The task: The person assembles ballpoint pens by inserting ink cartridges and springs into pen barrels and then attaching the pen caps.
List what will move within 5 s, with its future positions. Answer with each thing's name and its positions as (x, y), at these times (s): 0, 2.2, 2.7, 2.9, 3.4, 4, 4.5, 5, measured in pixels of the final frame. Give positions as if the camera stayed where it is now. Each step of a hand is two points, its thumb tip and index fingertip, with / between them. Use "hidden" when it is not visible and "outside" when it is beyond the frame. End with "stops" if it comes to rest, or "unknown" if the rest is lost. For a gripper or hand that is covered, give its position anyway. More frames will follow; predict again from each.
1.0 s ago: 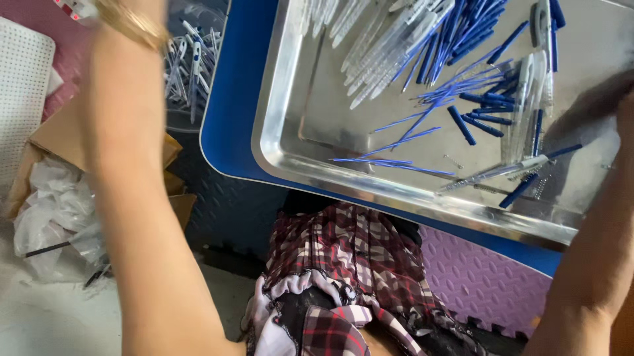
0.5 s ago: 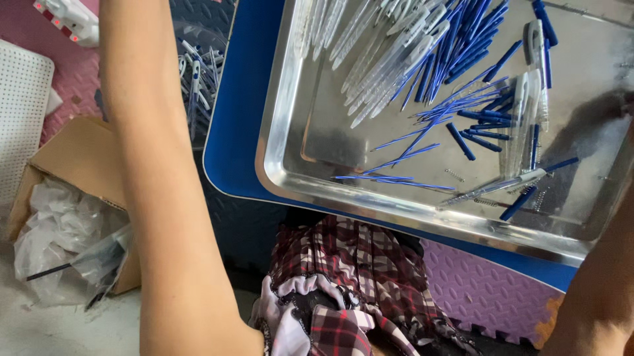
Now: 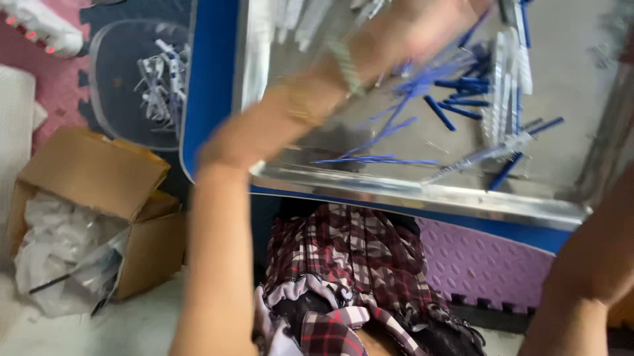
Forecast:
clear pen barrel with white clip: (480, 158) (480, 158) (480, 158) (480, 158) (472, 145) (468, 114) (460, 107) (457, 107)
thin blue ink cartridge: hidden hidden hidden hidden (369, 145) (443, 121) (440, 114) (445, 112)

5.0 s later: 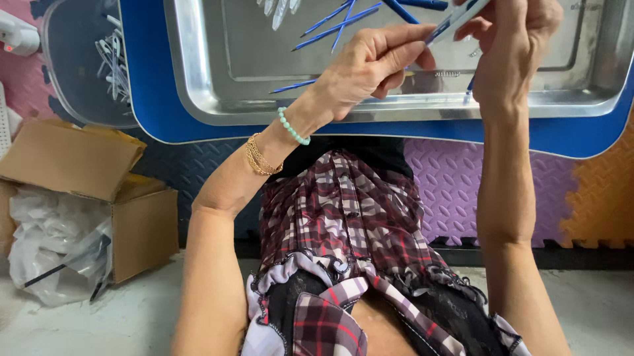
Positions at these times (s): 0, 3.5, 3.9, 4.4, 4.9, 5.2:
clear pen barrel with white clip: (444, 30) (366, 74) (348, 85) (337, 89) stops
blue pen cap: hidden (417, 27) (392, 43) (381, 53) (390, 45) (390, 47)
left hand: (418, 50)/(439, 32) (361, 81)/(387, 63) (344, 97)/(367, 72) (338, 99)/(356, 63) stops
right hand: outside (433, 13)/(424, 13) (400, 38)/(391, 42) (380, 45)/(375, 47) (413, 25)/(407, 19) (416, 19)/(408, 21)

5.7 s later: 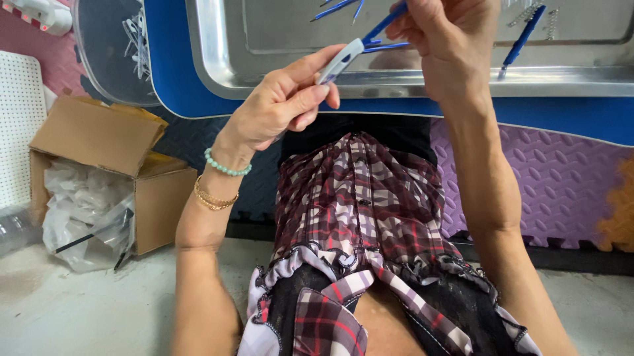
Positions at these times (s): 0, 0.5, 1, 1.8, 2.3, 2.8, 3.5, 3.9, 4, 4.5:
clear pen barrel with white clip: (325, 79) (327, 77) (362, 61) (421, 69) (422, 73) (422, 73) (420, 78) (422, 73) (422, 73) (424, 67)
blue pen cap: (384, 24) (382, 30) (413, 14) (454, 20) (481, 25) hidden hidden hidden hidden (479, 17)
left hand: (323, 91)/(342, 49) (328, 90)/(347, 49) (363, 78)/(380, 26) (422, 88)/(441, 37) (417, 93)/(438, 42) (416, 90)/(438, 37) (416, 104)/(433, 52) (414, 97)/(432, 62) (414, 96)/(430, 63) (419, 97)/(432, 50)
right hand: outside outside/(404, 4) outside (492, 14)/(494, 29) (498, 4)/(487, 11) (493, 14)/(477, 20) (477, 11)/(479, 28) (491, 11)/(470, 20) (488, 13)/(460, 18) outside/(469, 15)

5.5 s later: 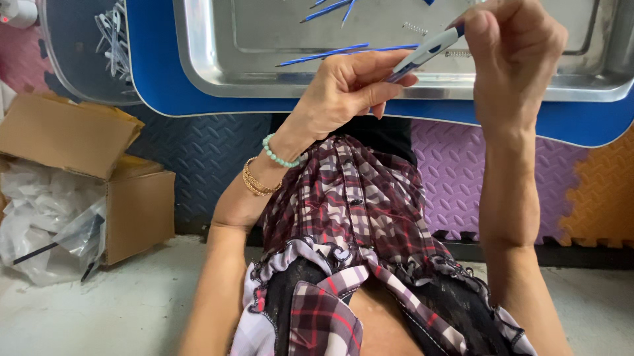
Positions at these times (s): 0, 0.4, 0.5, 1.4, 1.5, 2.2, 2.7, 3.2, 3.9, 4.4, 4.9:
clear pen barrel with white clip: (408, 64) (406, 66) (406, 66) (402, 66) (403, 65) (404, 64) (399, 70) (399, 73) (396, 66) stops
blue pen cap: (462, 29) (459, 30) (461, 31) (456, 27) (456, 26) (458, 22) (459, 22) (455, 32) (448, 26) (459, 16) (455, 18)
left hand: (401, 93)/(415, 57) (398, 93)/(410, 55) (399, 95)/(411, 55) (394, 94)/(407, 58) (395, 92)/(408, 55) (391, 88)/(410, 56) (389, 96)/(402, 65) (390, 99)/(403, 67) (391, 92)/(401, 59) stops
right hand: (472, 12)/(462, 28) (472, 5)/(457, 23) (477, 1)/(466, 27) (470, 18)/(466, 25) (458, 22)/(459, 36) (474, 12)/(483, 6) (481, 7)/(489, 2) (479, 11)/(483, 9) (460, 14)/(455, 20) outside outside

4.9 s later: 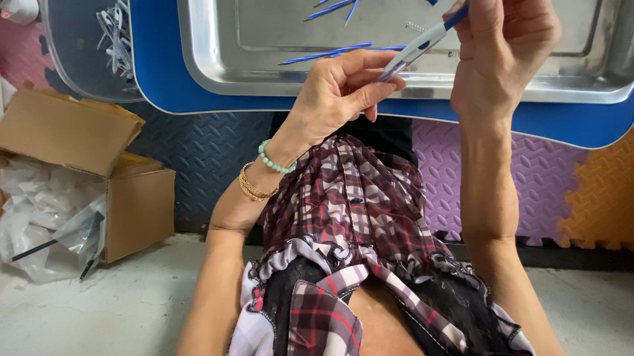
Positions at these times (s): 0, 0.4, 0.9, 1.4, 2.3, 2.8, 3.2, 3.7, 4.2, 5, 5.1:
clear pen barrel with white clip: (398, 63) (389, 62) (383, 65) (386, 59) (397, 75) (379, 89) (362, 103) (340, 113) (56, 1) hidden hidden
blue pen cap: (458, 17) (445, 11) (434, 13) hidden hidden hidden (391, 70) (361, 92) hidden hidden hidden
left hand: (392, 92)/(402, 58) (383, 89)/(391, 55) (377, 92)/(383, 58) (381, 86)/(386, 47) (388, 96)/(405, 66) (369, 86)/(392, 74) (355, 101)/(381, 105) (331, 124)/(352, 103) (65, 8)/(84, 18) (393, 49)/(411, 33) (394, 52)/(416, 29)
right hand: outside outside outside (448, 24)/(430, 9) (450, 44)/(448, 42) (432, 41)/(431, 37) (395, 70)/(388, 61) (364, 105)/(355, 69) outside (391, 45)/(401, 40) (400, 36)/(406, 35)

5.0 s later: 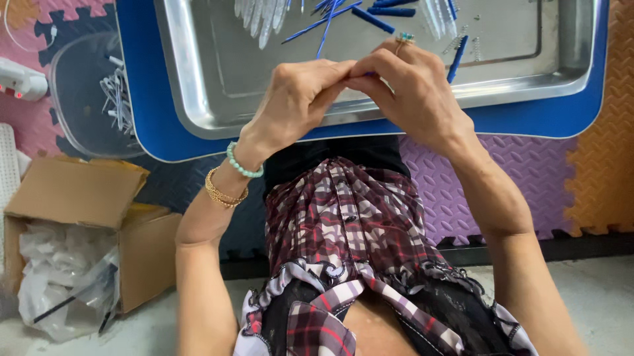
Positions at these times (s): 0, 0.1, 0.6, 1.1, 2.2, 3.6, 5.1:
thin blue ink cartridge: (367, 74) (372, 69) (333, 61) (324, 48) (319, 15) (331, 33) (303, 21)
small metal spring: hidden hidden hidden hidden (367, 51) (368, 62) (327, 45)
clear pen barrel with white clip: hidden hidden hidden hidden (419, 10) (419, 10) (381, 71)
left hand: (350, 81)/(364, 66) (354, 83)/(368, 61) (345, 63)/(347, 46) (331, 45)/(333, 29) outside (306, 9)/outside (275, 3)/outside
right hand: (350, 78)/(358, 72) (356, 68)/(362, 67) (482, 6)/(480, 7) (466, 13)/(470, 5) (376, 64)/(375, 58) (373, 75)/(373, 69) (408, 102)/(409, 96)

